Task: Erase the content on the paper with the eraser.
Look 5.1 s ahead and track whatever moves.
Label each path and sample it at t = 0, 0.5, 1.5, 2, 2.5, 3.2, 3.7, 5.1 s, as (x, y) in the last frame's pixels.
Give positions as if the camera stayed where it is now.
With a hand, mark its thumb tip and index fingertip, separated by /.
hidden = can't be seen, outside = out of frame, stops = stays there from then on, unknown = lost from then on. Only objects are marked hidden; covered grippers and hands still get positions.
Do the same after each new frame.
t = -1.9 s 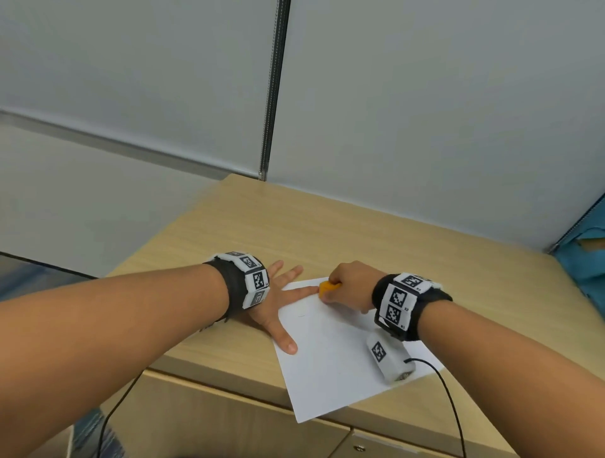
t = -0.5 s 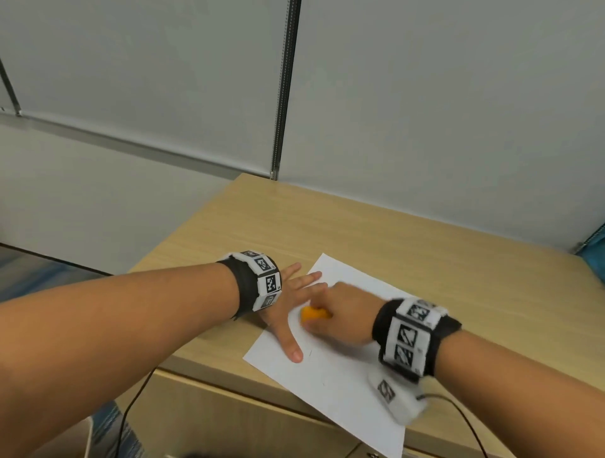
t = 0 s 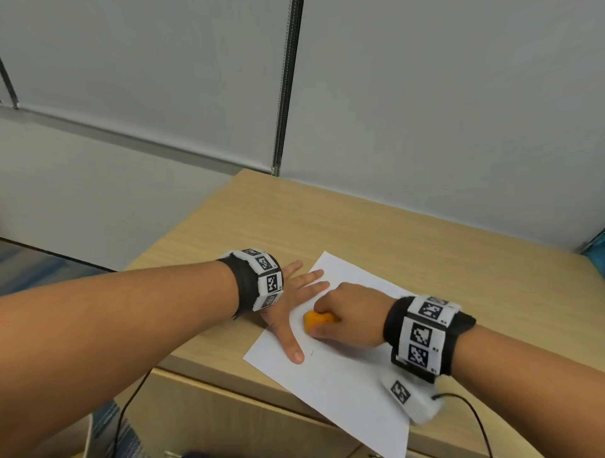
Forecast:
white sheet of paper: (342, 348) (342, 348) (342, 348) (369, 353) (361, 347) stops
orange eraser: (318, 320) (325, 305) (367, 297) (343, 296) (327, 303) (324, 308) (331, 289) (329, 288)
left hand: (292, 358)/(323, 280) (293, 358)/(324, 282) (307, 356)/(324, 279) (315, 332)/(299, 291) (301, 346)/(332, 278) (301, 345)/(330, 279) (302, 344)/(332, 278) (301, 332)/(320, 271)
right hand: (311, 326)/(334, 330) (318, 310)/(339, 316) (364, 296)/(382, 310) (339, 302)/(361, 306) (320, 312)/(335, 317) (320, 314)/(338, 318) (322, 296)/(342, 301) (321, 289)/(338, 297)

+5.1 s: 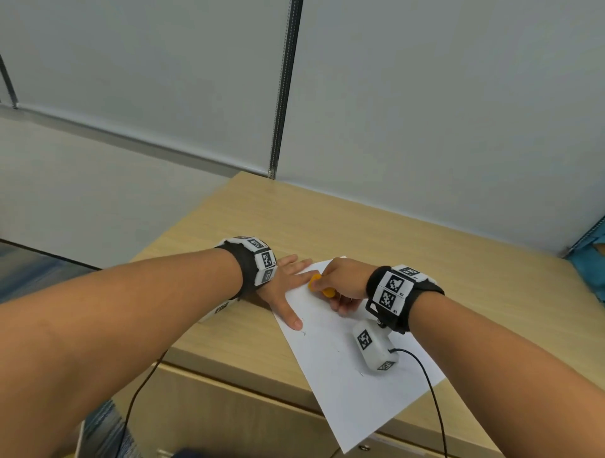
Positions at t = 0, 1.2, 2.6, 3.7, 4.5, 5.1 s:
orange eraser: (321, 285) (307, 302) (338, 298) (331, 289) (329, 295) (328, 300)
left hand: (294, 327)/(313, 270) (293, 331)/(313, 267) (303, 339)/(337, 278) (304, 343)/(332, 284) stops
right hand: (314, 286)/(330, 294) (301, 307)/(320, 310) (333, 302)/(340, 295) (322, 295)/(338, 293) (319, 297)/(337, 293) (321, 304)/(339, 301)

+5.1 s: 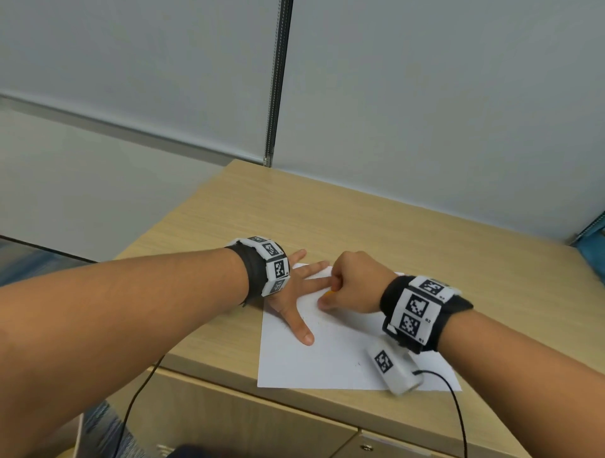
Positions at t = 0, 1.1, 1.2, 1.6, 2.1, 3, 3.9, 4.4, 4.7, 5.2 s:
white sheet of paper: (345, 329) (333, 345) (329, 343) (330, 341) (330, 341) (330, 341) (330, 341) (330, 341) (330, 341) (338, 329)
orange eraser: (328, 296) (343, 291) (341, 286) (322, 287) (315, 285) (319, 293) (311, 307) (316, 281) (335, 274) (329, 288)
left hand: (305, 341)/(333, 277) (303, 335)/(316, 271) (299, 332)/(320, 262) (291, 340)/(322, 267) (292, 340)/(321, 269) (292, 341)/(322, 270) (293, 340)/(323, 276) (293, 340)/(322, 267) (295, 340)/(321, 264) (303, 365)/(287, 296)
right hand: (321, 300)/(340, 297) (333, 295)/(340, 288) (331, 291)/(336, 282) (311, 292)/(321, 286) (308, 298)/(320, 287) (311, 303)/(321, 291) (304, 322)/(313, 307) (311, 291)/(323, 281) (330, 276)/(343, 274) (321, 297)/(325, 288)

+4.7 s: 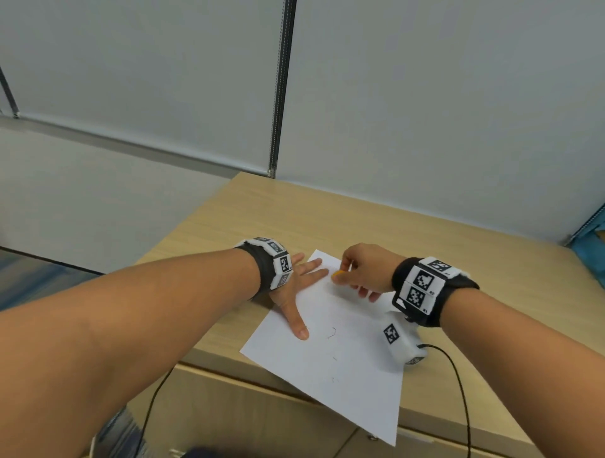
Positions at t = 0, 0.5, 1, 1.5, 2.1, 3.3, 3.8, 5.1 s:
white sheet of paper: (336, 337) (342, 326) (337, 324) (337, 324) (337, 324) (337, 324) (329, 322) (329, 324)
orange eraser: (337, 275) (333, 288) (316, 289) (300, 298) (299, 298) (340, 289) (345, 291) (306, 297)
left hand: (301, 336)/(324, 267) (310, 356)/(294, 296) (284, 325)/(317, 267) (282, 327)/(310, 270) (283, 326)/(309, 276) (289, 328)/(312, 262) (317, 341)/(279, 304) (292, 337)/(315, 278)
right hand: (333, 276)/(345, 275) (325, 296)/(329, 288) (308, 296)/(310, 285) (292, 309)/(296, 301) (292, 306)/(298, 299) (337, 290)/(348, 289) (341, 296)/(346, 292) (302, 305)/(313, 298)

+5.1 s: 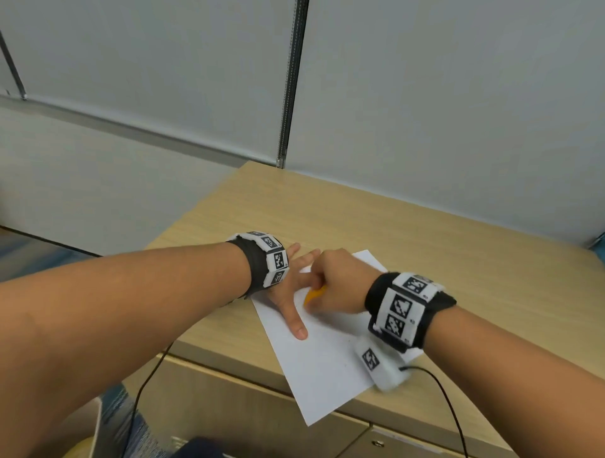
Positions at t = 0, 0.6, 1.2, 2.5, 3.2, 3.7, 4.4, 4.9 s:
white sheet of paper: (336, 323) (336, 323) (336, 323) (349, 321) stops
orange eraser: (314, 295) (317, 287) (341, 276) (349, 294) (323, 295) (339, 277) (359, 275) (362, 287)
left hand: (298, 336)/(323, 274) (299, 337)/(325, 272) (299, 336)/(332, 268) (309, 322)/(329, 259) (308, 336)/(329, 276) (311, 338)/(336, 268) (313, 341)/(336, 267) (329, 361)/(308, 297)
right hand: (309, 304)/(321, 296) (314, 294)/(328, 288) (335, 282)/(350, 278) (348, 296)/(354, 291) (316, 303)/(329, 294) (333, 282)/(346, 279) (350, 277)/(364, 276) (354, 291)/(368, 287)

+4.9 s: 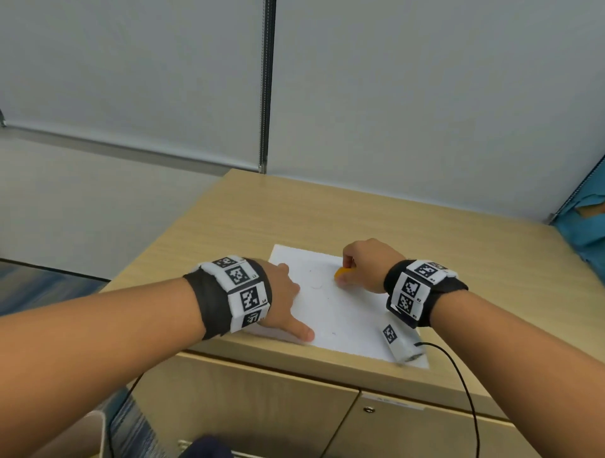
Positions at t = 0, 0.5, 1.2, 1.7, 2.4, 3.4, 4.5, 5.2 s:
white sheet of paper: (333, 302) (332, 303) (332, 303) (332, 303) (332, 303) (327, 316) stops
orange eraser: (343, 272) (326, 298) (316, 285) (321, 273) (320, 275) (333, 268) (319, 280) (317, 291)
left hand: (317, 335)/(295, 285) (303, 329)/(321, 265) (303, 328)/(320, 268) (302, 329)/(320, 264) (302, 328)/(320, 264) (312, 316)/(314, 262) (306, 323)/(322, 264) (306, 324)/(322, 263)
right hand: (337, 276)/(348, 271) (318, 305)/(322, 294) (309, 295)/(318, 287) (312, 285)/(323, 278) (314, 282)/(326, 276) (325, 269)/(332, 269) (314, 285)/(328, 283) (309, 299)/(317, 292)

